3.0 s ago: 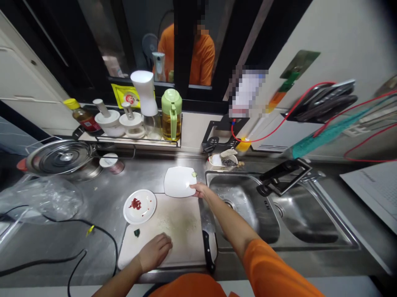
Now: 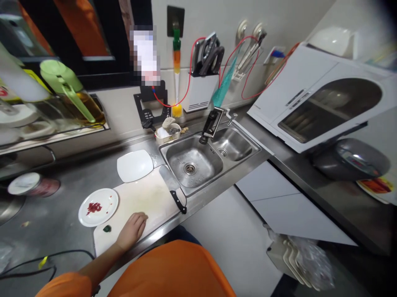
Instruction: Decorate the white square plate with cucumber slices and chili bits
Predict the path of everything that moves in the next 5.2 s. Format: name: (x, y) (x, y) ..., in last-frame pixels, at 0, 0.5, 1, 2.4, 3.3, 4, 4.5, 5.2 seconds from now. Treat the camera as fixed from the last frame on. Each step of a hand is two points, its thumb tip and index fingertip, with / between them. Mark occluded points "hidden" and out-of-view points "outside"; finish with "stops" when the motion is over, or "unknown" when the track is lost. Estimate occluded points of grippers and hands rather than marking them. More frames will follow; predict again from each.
black-handled kitchen knife: (171, 186) (171, 186) (171, 186) (157, 197) (157, 203) (157, 203) (156, 202) (151, 200)
dark green cucumber end: (107, 229) (107, 229) (107, 229) (147, 200) hidden hidden hidden hidden
left hand: (145, 222)/(149, 218) (145, 221)/(149, 217) (122, 227)/(118, 225) (149, 204)/(150, 200) stops

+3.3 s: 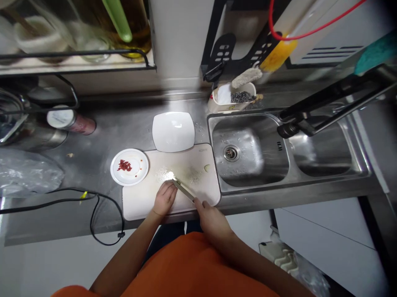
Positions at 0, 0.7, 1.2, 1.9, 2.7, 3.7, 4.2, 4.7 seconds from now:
black-handled kitchen knife: (187, 192) (187, 192) (187, 191) (181, 185) (187, 192) (184, 187) (182, 184) (186, 191)
right hand: (206, 212)/(195, 201) (207, 213)/(197, 203) (206, 211)/(196, 205) (196, 200)/(190, 195) (207, 212)/(197, 204) (201, 205)/(193, 200) (199, 202)/(191, 196) (206, 212)/(197, 205)

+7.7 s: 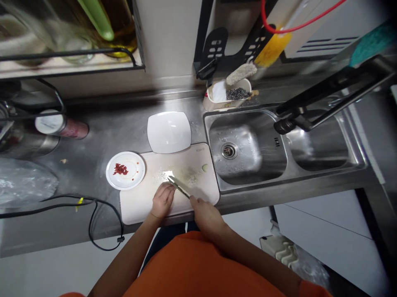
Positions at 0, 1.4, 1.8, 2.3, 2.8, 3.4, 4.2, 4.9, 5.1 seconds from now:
black-handled kitchen knife: (182, 189) (183, 190) (183, 190) (179, 185) (178, 183) (185, 192) (181, 188) (183, 180) (182, 186)
right hand: (200, 207)/(192, 203) (201, 209)/(194, 205) (201, 209)/(193, 203) (194, 201)/(188, 197) (194, 200)/(187, 195) (203, 211)/(195, 206) (198, 206)/(191, 202) (198, 198)/(191, 193) (200, 203)/(193, 198)

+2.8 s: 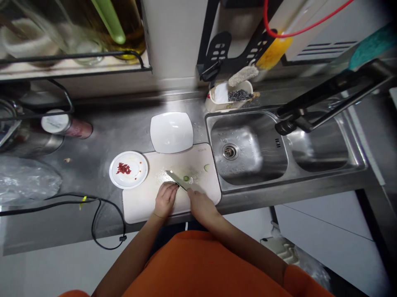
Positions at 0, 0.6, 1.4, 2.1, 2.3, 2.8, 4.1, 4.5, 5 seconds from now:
black-handled kitchen knife: (181, 182) (187, 192) (184, 187) (185, 180) (184, 186) (185, 191) (178, 182) (183, 185) (186, 191)
right hand: (197, 199)/(189, 194) (205, 211)/(197, 206) (201, 206)/(194, 201) (200, 198)/(193, 193) (202, 203)/(195, 198) (203, 207)/(196, 204) (192, 196)/(187, 194) (199, 202)/(192, 198) (203, 207)/(196, 204)

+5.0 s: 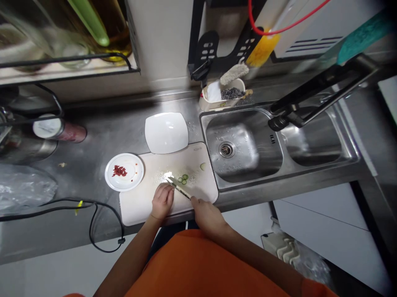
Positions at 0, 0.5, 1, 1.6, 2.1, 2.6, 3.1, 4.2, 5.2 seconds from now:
black-handled kitchen knife: (183, 191) (182, 190) (178, 186) (175, 181) (185, 193) (191, 189) (197, 187) (195, 190) (193, 191)
dark green cucumber end: hidden hidden hidden (171, 190) (129, 200) (130, 197) stops
left hand: (171, 190)/(175, 188) (172, 190)/(175, 188) (172, 190)/(175, 188) (173, 190)/(174, 187) (133, 198)/(130, 196) (137, 197)/(127, 192) (192, 187)/(184, 169) (190, 179)/(188, 176) (168, 183)/(165, 178)
right hand: (200, 206)/(194, 203) (199, 205)/(193, 203) (193, 200)/(188, 198) (190, 195)/(184, 191) (201, 199)/(193, 194) (205, 193)/(198, 186) (203, 191)/(198, 188) (204, 194)/(199, 192) (205, 200)/(202, 201)

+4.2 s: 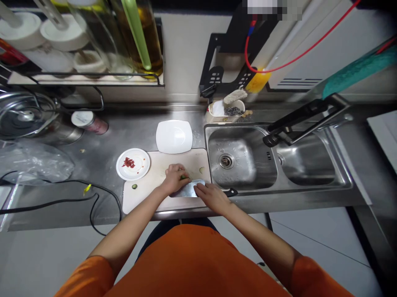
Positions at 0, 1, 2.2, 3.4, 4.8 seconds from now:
black-handled kitchen knife: (193, 189) (190, 190) (180, 191) (188, 194) (191, 195)
round cucumber slice: hidden (168, 177) (168, 177) (162, 177) (157, 174)
left hand: (189, 178)/(187, 176) (169, 180)/(167, 175) (167, 179)/(167, 176) (163, 177)/(164, 175) (173, 179)/(173, 180)
right hand: (201, 193)/(196, 192) (200, 199)/(198, 200) (190, 202)/(185, 195) (202, 209)/(194, 204) (206, 210)/(198, 205)

